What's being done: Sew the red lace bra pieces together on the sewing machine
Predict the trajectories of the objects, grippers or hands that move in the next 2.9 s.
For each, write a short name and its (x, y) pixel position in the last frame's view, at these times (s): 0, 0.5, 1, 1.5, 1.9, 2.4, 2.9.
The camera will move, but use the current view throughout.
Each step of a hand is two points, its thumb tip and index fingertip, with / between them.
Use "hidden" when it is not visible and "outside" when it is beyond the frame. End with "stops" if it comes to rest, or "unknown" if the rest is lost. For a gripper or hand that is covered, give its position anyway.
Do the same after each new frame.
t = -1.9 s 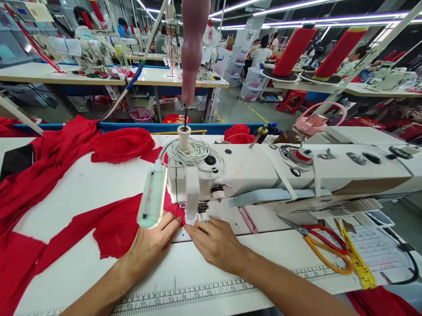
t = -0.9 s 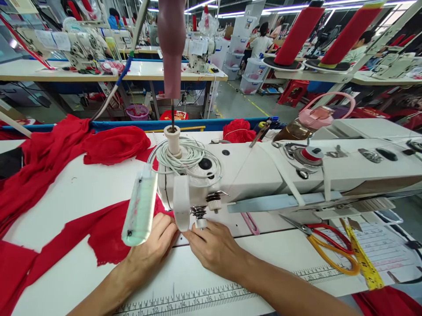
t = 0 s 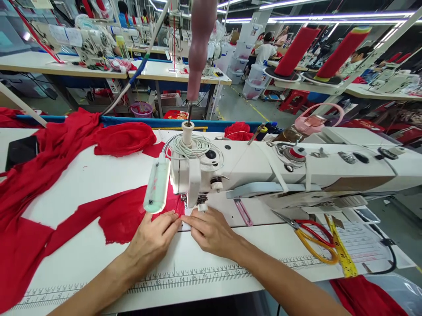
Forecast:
left hand: (170, 223)/(182, 219) (168, 220)/(179, 218) (161, 222)/(178, 218) (160, 217)/(179, 212) (168, 213)/(182, 207) (171, 210)/(178, 204) (170, 212)/(183, 207)
right hand: (195, 222)/(181, 219) (195, 221)/(181, 218) (196, 222)/(181, 215) (195, 217)/(180, 208) (195, 215)/(185, 213) (195, 212)/(184, 210) (195, 213)/(187, 212)

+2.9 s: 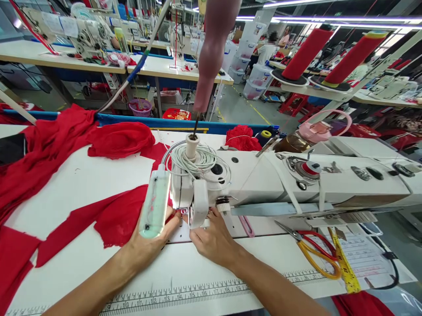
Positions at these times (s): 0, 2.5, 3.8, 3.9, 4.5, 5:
red lace bra: (120, 217) (112, 225) (171, 256) (170, 259) (171, 246) (170, 249)
left hand: (168, 222)/(182, 217) (106, 217)/(103, 211) (162, 262)/(168, 239) (161, 257)/(169, 240) (164, 264)/(164, 226) (161, 268)/(166, 229)
right hand: (195, 224)/(186, 222) (136, 267)/(130, 270) (191, 261)/(184, 251) (190, 256)/(181, 252) (175, 260)/(178, 235) (175, 264)/(179, 241)

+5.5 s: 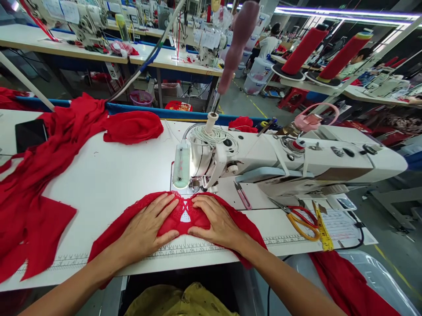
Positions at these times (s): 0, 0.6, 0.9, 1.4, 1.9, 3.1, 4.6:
red lace bra: (185, 215) (184, 218) (181, 220) (180, 220) (183, 215) (184, 215) (184, 228)
left hand: (176, 231)/(179, 200) (180, 229)/(186, 209) (192, 242)/(193, 213) (193, 244)/(193, 216) (181, 219)/(182, 204) (179, 222)/(185, 204) (181, 209)/(176, 204)
right hand: (188, 230)/(192, 209) (198, 210)/(195, 206) (189, 199)/(189, 199) (194, 195)/(191, 197) (187, 218)/(185, 205) (187, 223)/(187, 203) (213, 203)/(209, 204)

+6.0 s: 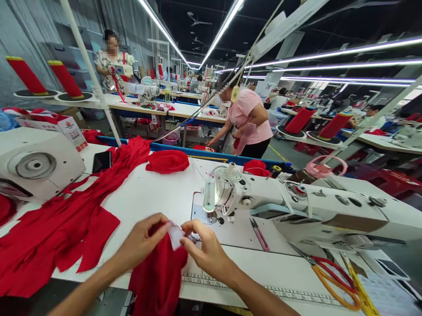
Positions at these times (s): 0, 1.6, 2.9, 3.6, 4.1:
red lace bra: (160, 268) (182, 204) (178, 207) (182, 177) (177, 202)
scissors with red and yellow handles: (330, 278) hidden (210, 248) (263, 272) (311, 266)
left hand: (168, 217)/(168, 225) (190, 227)/(185, 235) (186, 232)/(184, 238) (182, 185)/(184, 184) (195, 230)/(204, 227)

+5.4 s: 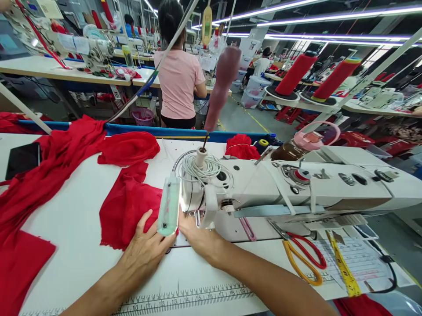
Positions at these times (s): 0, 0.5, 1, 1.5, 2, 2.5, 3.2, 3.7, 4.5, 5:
left hand: (159, 237)/(173, 236) (176, 231)/(183, 228) unknown
right hand: (189, 224)/(177, 228) (196, 235)/(185, 228) (198, 232)/(188, 219) (198, 232)/(188, 220) (198, 233)/(188, 219) (198, 234)/(188, 220) (198, 229)/(188, 219) (201, 231)/(201, 243) (205, 226)/(203, 236) (213, 220)/(202, 212)

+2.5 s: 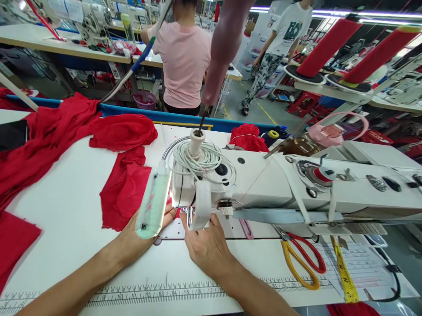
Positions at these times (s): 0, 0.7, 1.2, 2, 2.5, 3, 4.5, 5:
red lace bra: (125, 191) (125, 191) (125, 192) (126, 191) (124, 191) (124, 189) (98, 225) (89, 216)
left hand: (161, 219)/(177, 212) (157, 222)/(180, 211) (164, 226)/(181, 212) (159, 216)/(180, 203) (168, 214)/(177, 207) (162, 216)/(177, 205) (168, 224)/(177, 208) (146, 218)/(154, 203)
right hand: (191, 227)/(181, 213) (191, 223)/(181, 212) (194, 225)/(193, 237) (198, 222)/(195, 231) (208, 215)/(196, 206) (203, 220)/(196, 225) (374, 255)/(366, 231) unknown

